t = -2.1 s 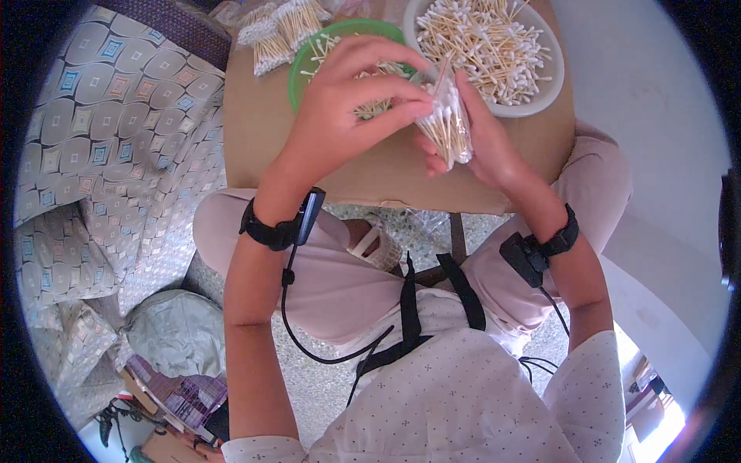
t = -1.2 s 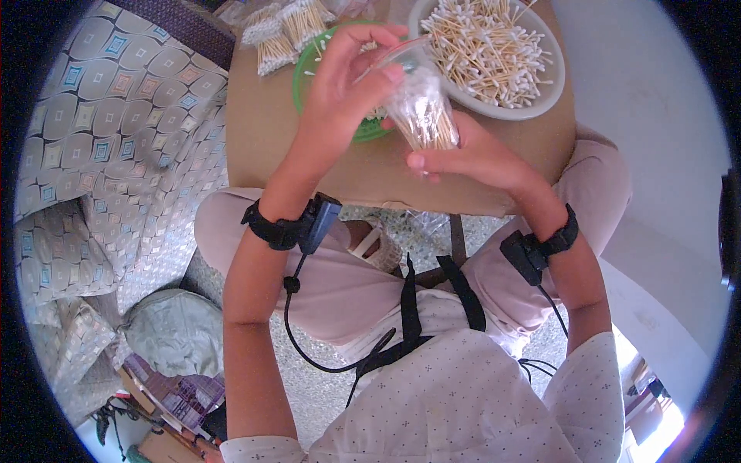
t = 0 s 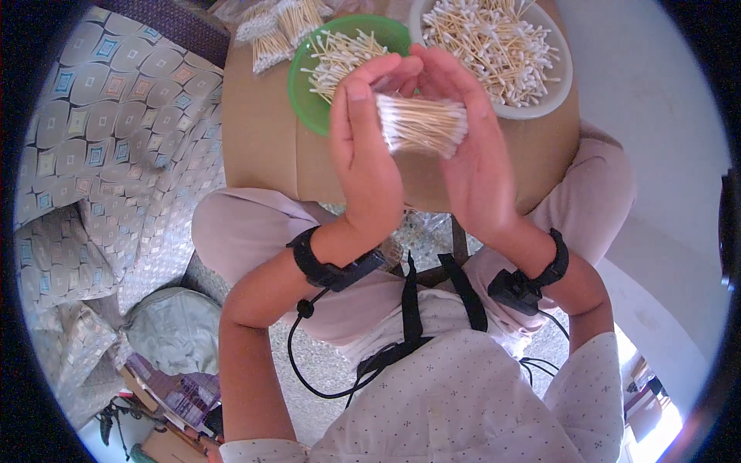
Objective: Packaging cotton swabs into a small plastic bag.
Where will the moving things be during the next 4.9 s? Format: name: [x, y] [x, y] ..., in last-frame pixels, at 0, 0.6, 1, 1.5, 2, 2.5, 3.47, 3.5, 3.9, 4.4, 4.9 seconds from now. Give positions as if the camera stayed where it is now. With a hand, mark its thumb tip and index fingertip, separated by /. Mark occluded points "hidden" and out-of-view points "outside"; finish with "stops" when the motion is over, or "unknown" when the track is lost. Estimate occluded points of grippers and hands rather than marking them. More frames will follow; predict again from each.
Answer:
small clear plastic bag of cotton swabs: [421, 125] [427, 99] [452, 78] [461, 72] [456, 73] [455, 73] [458, 77] [457, 77] [460, 82] [468, 79] [467, 84]
left hand: [358, 84]/[398, 59] [364, 59]/[363, 29] [400, 72]/[389, 66] [415, 85]/[427, 65] [405, 76]/[408, 65] [405, 74]/[418, 58] [411, 85]/[425, 74] [413, 88]/[425, 76] [422, 105]/[432, 87] [426, 110]/[428, 93] [429, 117]/[422, 100]
right hand: [478, 93]/[438, 50] [476, 75]/[436, 63] [508, 58]/[474, 41] [508, 58]/[483, 40] [489, 70]/[479, 51] [488, 69]/[477, 53] [496, 67]/[479, 52] [497, 67]/[479, 53] [497, 66]/[478, 55] [508, 66]/[490, 54] [506, 68]/[485, 52]

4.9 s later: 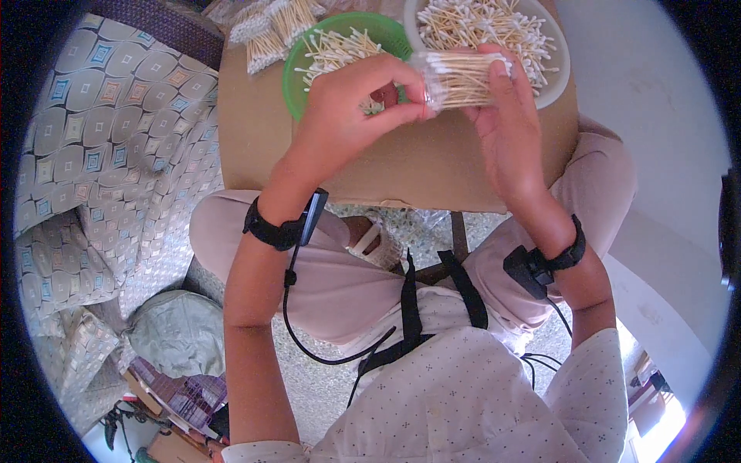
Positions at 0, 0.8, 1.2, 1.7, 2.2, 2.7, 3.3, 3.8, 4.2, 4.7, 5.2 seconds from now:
small clear plastic bag of cotton swabs: [461, 80] [453, 73] [450, 73] [453, 74] [454, 72] [452, 75] [444, 71] [448, 66] [444, 70] [448, 80] [450, 79]
left hand: [423, 114]/[416, 97] [410, 90]/[419, 70] [402, 88]/[406, 69] [408, 87]/[415, 71] [406, 91]/[404, 75] [407, 93]/[409, 81] [402, 72]/[403, 66] [395, 61]/[420, 45] [393, 64]/[410, 48] [403, 74]/[407, 58] [407, 92]/[405, 79]
right hand: [500, 62]/[478, 47] [500, 59]/[466, 38] [497, 60]/[466, 40] [495, 56]/[465, 39] [499, 56]/[468, 41] [497, 57]/[465, 42] [496, 59]/[463, 41] [495, 62]/[468, 40] [489, 65]/[464, 46] [477, 68]/[461, 51] [487, 60]/[469, 46]

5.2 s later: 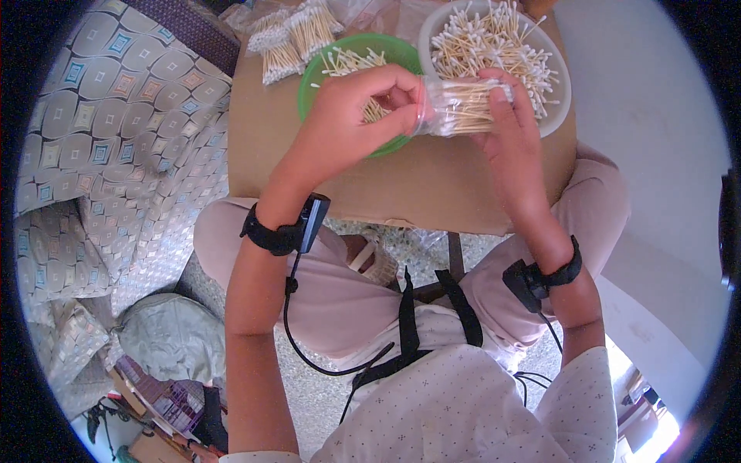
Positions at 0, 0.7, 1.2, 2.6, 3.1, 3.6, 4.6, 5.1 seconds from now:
small clear plastic bag of cotton swabs: [462, 106] [466, 96] [426, 147] [435, 145] [435, 145] [435, 145] [431, 143] [434, 135]
wooden cotton swab: hidden hidden hidden [497, 73] [468, 92] [459, 80] [426, 108] hidden
left hand: [419, 116]/[418, 103] [417, 100]/[429, 82] [409, 102]/[421, 98] [477, 86]/[470, 68] [450, 100]/[453, 86] [440, 94]/[441, 79] [426, 113]/[419, 100] [416, 88]/[414, 79]
right hand: [497, 89]/[479, 74] [511, 88]/[476, 68] [511, 81]/[528, 35] [510, 86]/[508, 77] [480, 98]/[483, 91] [490, 95]/[486, 83] [459, 124]/[457, 112] [462, 115]/[459, 104]

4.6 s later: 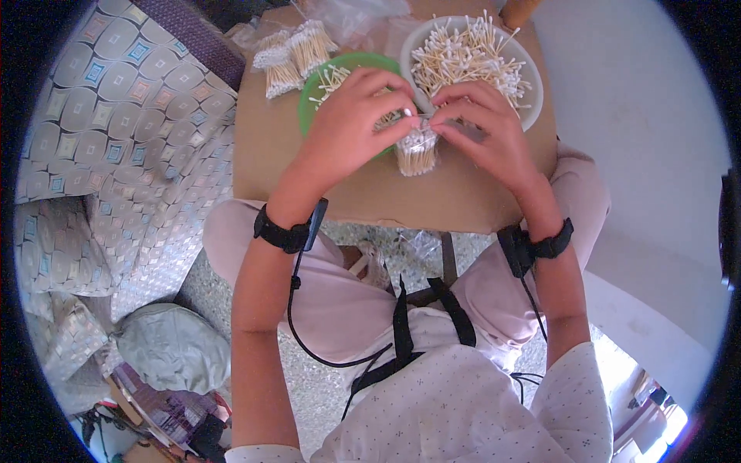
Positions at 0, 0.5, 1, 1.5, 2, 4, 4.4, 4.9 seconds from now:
wooden cotton swab: hidden hidden hidden hidden hidden hidden [446, 106] [430, 90]
left hand: [411, 123]/[405, 111] [401, 100]/[400, 93] [419, 119]/[416, 111] [409, 122]/[409, 113] [410, 126]/[411, 117] [424, 104]/[431, 71] [426, 117]/[426, 105] [412, 97]/[414, 83]
right hand: [441, 132]/[439, 121] [444, 123]/[442, 113] [446, 123]/[442, 111] [442, 125]/[439, 114] [439, 126]/[436, 116] [469, 97]/[473, 76] [453, 118]/[455, 99] [462, 107]/[458, 94]

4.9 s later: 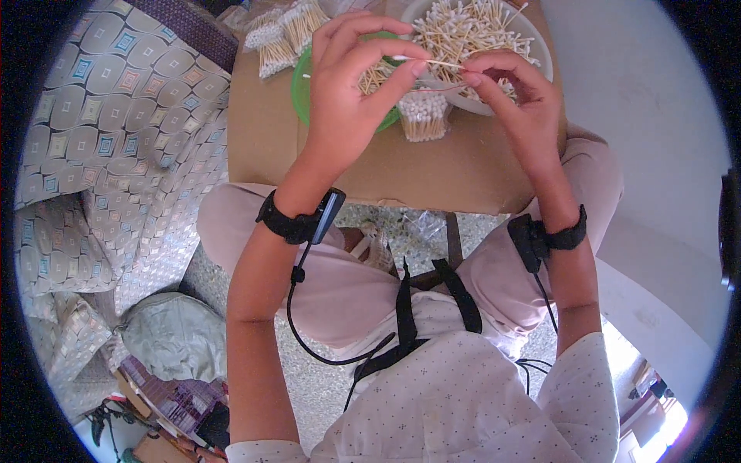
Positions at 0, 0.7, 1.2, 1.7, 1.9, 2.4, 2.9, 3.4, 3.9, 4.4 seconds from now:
wooden cotton swab: [432, 63] [403, 68] [402, 67] [411, 90] [412, 91] [410, 94] [404, 90] [408, 98] [402, 91] [409, 100]
left hand: [412, 70]/[414, 55] [388, 54]/[381, 47] [396, 59]/[386, 54] [407, 82]/[401, 74] [405, 85]/[400, 76] [404, 84]/[397, 76] [400, 83]/[398, 79] [406, 98]/[410, 85] [393, 76]/[398, 71] [399, 84]/[403, 82]
right hand: [466, 80]/[461, 66] [451, 99]/[449, 78] [448, 104]/[444, 93] [446, 105]/[442, 93] [445, 105]/[442, 93] stops

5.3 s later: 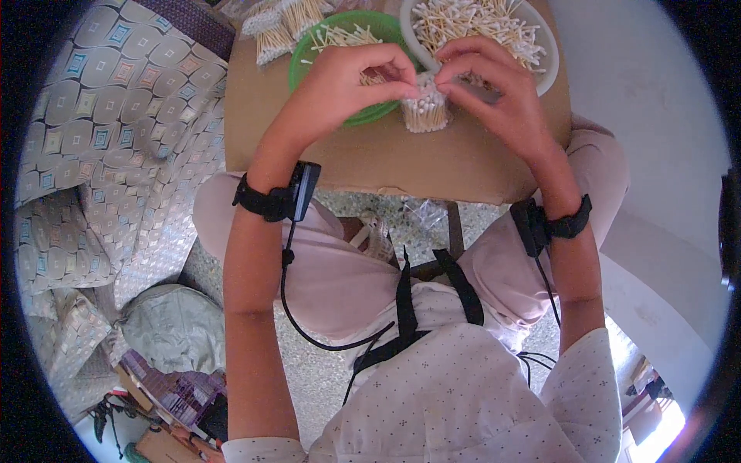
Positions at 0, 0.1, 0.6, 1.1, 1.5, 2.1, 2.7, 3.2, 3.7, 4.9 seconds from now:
wooden cotton swab: hidden hidden hidden hidden hidden [517, 44] [456, 76] [454, 69] [460, 63] [353, 81]
left hand: [411, 89]/[408, 84] [413, 98]/[408, 92] [411, 107]/[410, 98] [413, 96]/[415, 82] [409, 77]/[411, 70] [407, 55]/[406, 38] [431, 80]/[427, 64] [425, 74]/[421, 60] [427, 78]/[424, 66] [319, 54]/[317, 55]
right hand: [446, 92]/[442, 78] [446, 95]/[441, 83] [444, 98]/[440, 87] [468, 61]/[473, 34] [485, 53]/[495, 37] [500, 47]/[506, 38] [454, 82]/[452, 73] [465, 80]/[465, 72] [470, 72]/[462, 54] [402, 86]/[404, 81]

